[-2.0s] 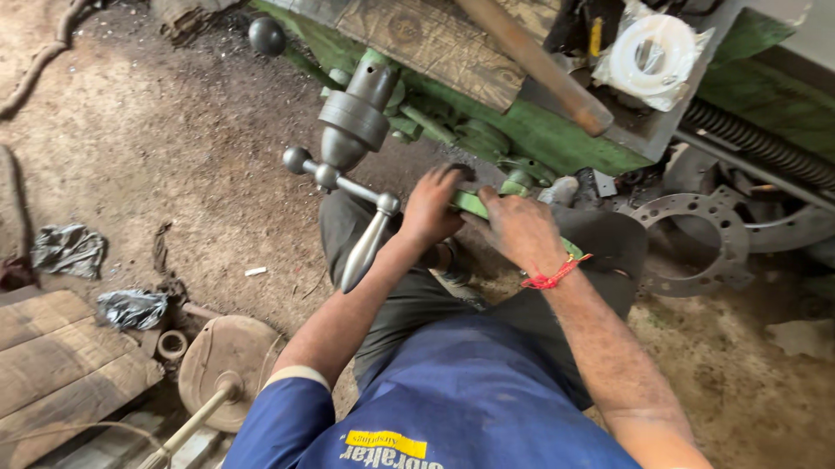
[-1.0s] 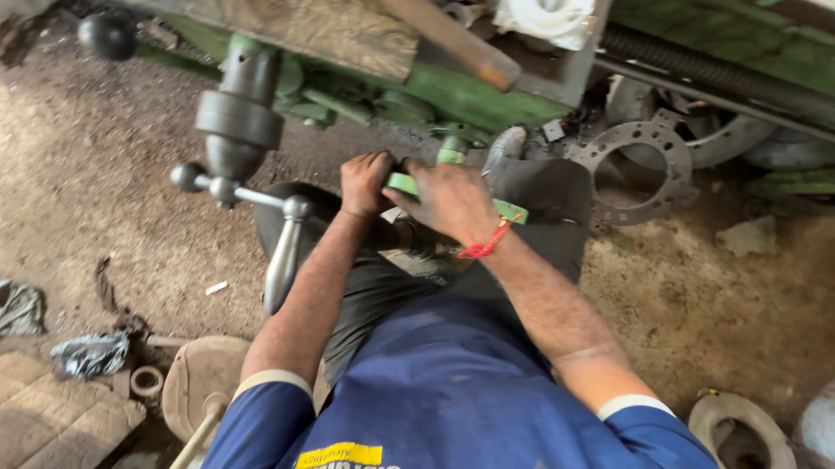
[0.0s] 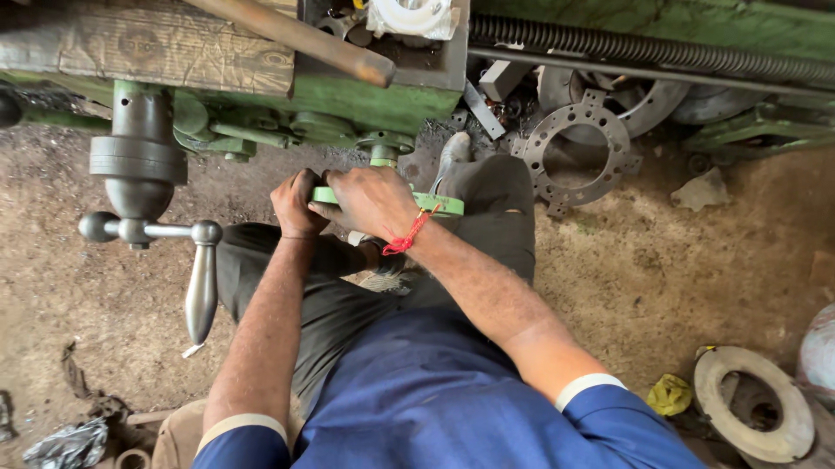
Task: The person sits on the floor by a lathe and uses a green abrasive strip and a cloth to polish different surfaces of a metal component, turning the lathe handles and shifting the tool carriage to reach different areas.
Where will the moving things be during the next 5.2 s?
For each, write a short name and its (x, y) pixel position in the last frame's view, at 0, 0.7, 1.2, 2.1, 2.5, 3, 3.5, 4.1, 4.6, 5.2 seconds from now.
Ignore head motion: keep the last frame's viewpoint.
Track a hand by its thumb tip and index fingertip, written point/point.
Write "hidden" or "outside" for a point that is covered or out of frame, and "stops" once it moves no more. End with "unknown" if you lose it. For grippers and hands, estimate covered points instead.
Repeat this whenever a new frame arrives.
left hand: (329, 186)/(316, 187) (328, 179)/(316, 179) (325, 178)/(311, 183) (329, 188)/(314, 181) (338, 187)/(324, 174) (351, 190)/(331, 171) (340, 193)/(319, 171) (343, 192)/(320, 173) (340, 189)/(319, 169) (340, 183)/(318, 172)
right hand: (316, 210)/(341, 189) (314, 203)/(343, 184) (306, 206)/(335, 186) (299, 209)/(326, 188) (296, 211)/(317, 185) (294, 214)/(318, 185) (298, 210)/(324, 181) (294, 209)/(317, 180) (294, 208)/(317, 181) (294, 204)/(324, 182)

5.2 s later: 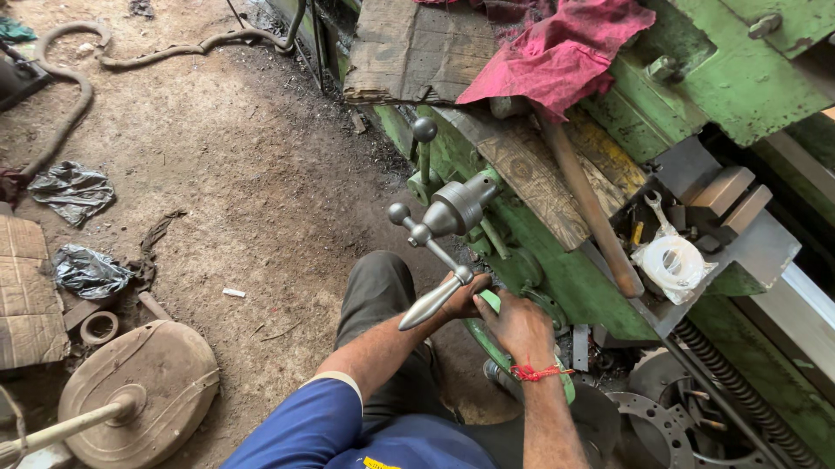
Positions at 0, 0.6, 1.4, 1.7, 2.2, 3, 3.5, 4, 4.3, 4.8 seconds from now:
left hand: (491, 309)/(485, 289) (492, 310)/(487, 287) (488, 311)/(489, 285) (490, 313)/(492, 284) (489, 310)/(492, 289) (500, 313)/(504, 292) (504, 319)/(508, 295) (502, 320)/(503, 297) (503, 320)/(510, 296) (499, 317)/(509, 287)
right hand: (476, 300)/(499, 303) (477, 299)/(501, 303) (473, 298)/(496, 301) (474, 298)/(498, 301) (475, 300)/(501, 299) (490, 304)/(515, 303) (492, 312)/(516, 310) (487, 313)/(511, 313) (510, 328)/(527, 315) (552, 355)/(559, 345)

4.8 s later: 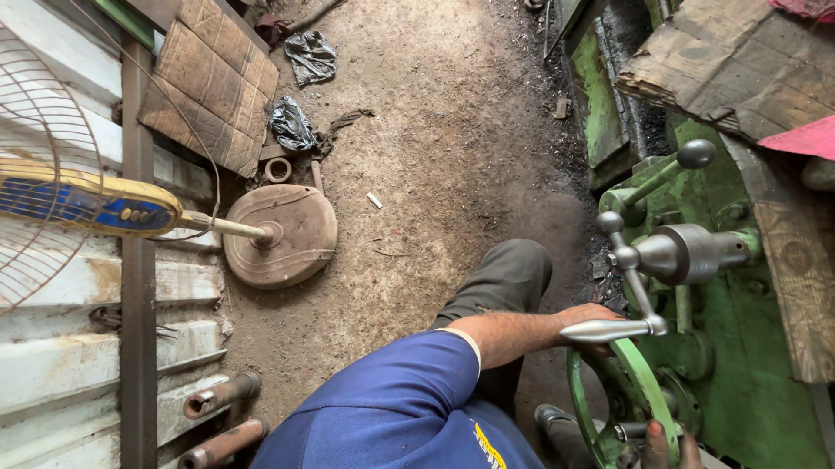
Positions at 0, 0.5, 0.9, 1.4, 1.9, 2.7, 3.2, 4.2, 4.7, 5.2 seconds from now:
green lathe handwheel: (624, 401) (627, 402) (619, 392) (634, 321) (636, 361) (628, 364) (627, 387) stops
left hand: (610, 353)/(639, 332) (613, 412)/(666, 355) (623, 423)/(671, 346) (613, 338)/(631, 262) (612, 359)/(638, 294) (622, 371)/(640, 300) (607, 382)/(636, 316) (611, 372)/(638, 309) stops
right hand: (654, 423)/(663, 419) (652, 405)/(669, 404) (670, 403)/(659, 399) (648, 330)/(659, 330) (642, 365)/(655, 364) (636, 389)/(637, 388) (635, 406)/(637, 408) (687, 421)/(686, 417) outside outside

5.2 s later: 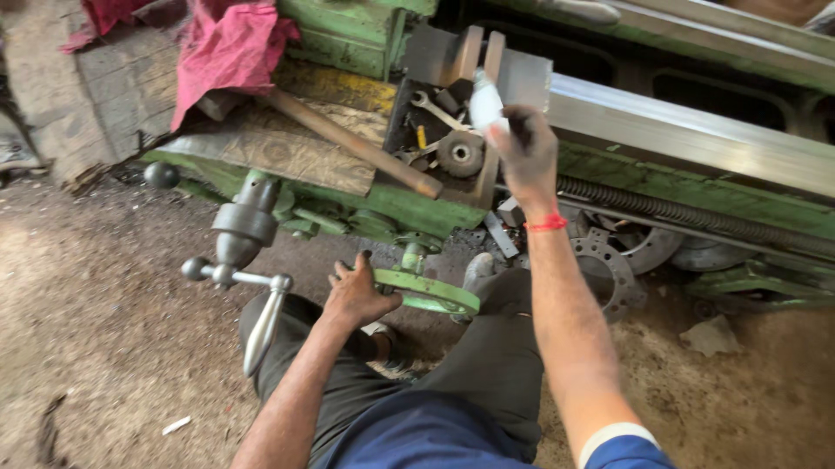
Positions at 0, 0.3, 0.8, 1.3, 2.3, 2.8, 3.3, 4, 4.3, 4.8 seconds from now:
green lathe handwheel: (417, 289) (412, 287) (413, 282) (401, 297) (411, 281) (408, 283) (414, 294) (403, 291) (402, 285) (405, 284)
white tape roll in plastic wrap: (487, 107) (608, 127) (709, 432) outside (505, 163) (467, 119) stops
left hand: (398, 299)/(359, 250) (386, 299)/(351, 253) (406, 279)/(379, 236) (403, 270)/(386, 229) (382, 290)/(355, 240) (382, 292)/(350, 245) (405, 300)/(359, 256) (389, 303)/(351, 252) (380, 297)/(356, 246) (382, 295)/(350, 252)
right hand: (485, 130)/(499, 106) (635, 143)/(591, 117) (715, 420)/(713, 415) outside (516, 171)/(522, 145) (488, 198)/(487, 191) (404, 300)/(408, 271) (399, 295)/(406, 273) (389, 289)/(400, 267) (387, 288)/(398, 269)

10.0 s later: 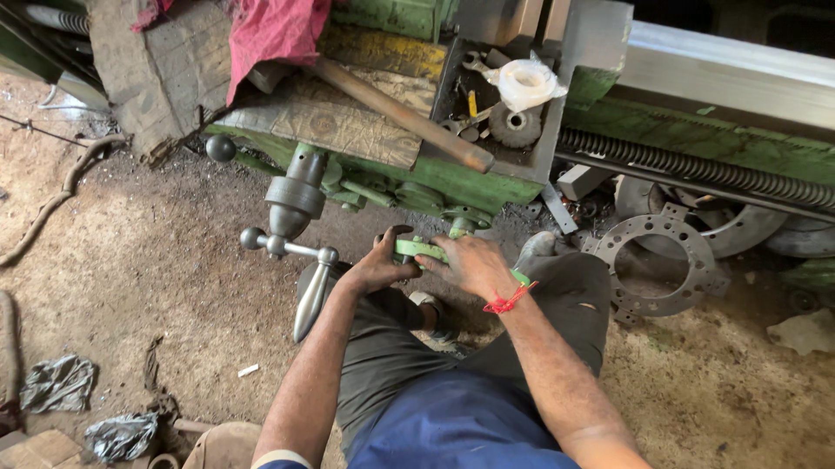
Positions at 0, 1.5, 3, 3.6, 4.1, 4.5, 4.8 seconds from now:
left hand: (418, 275)/(406, 226) (409, 246)/(382, 205) (409, 262)/(398, 227) (407, 261)/(398, 226) (416, 259)/(412, 222) stops
right hand: (419, 262)/(435, 244) (444, 258)/(468, 253) (431, 263)/(454, 256) (435, 263)/(459, 255) stops

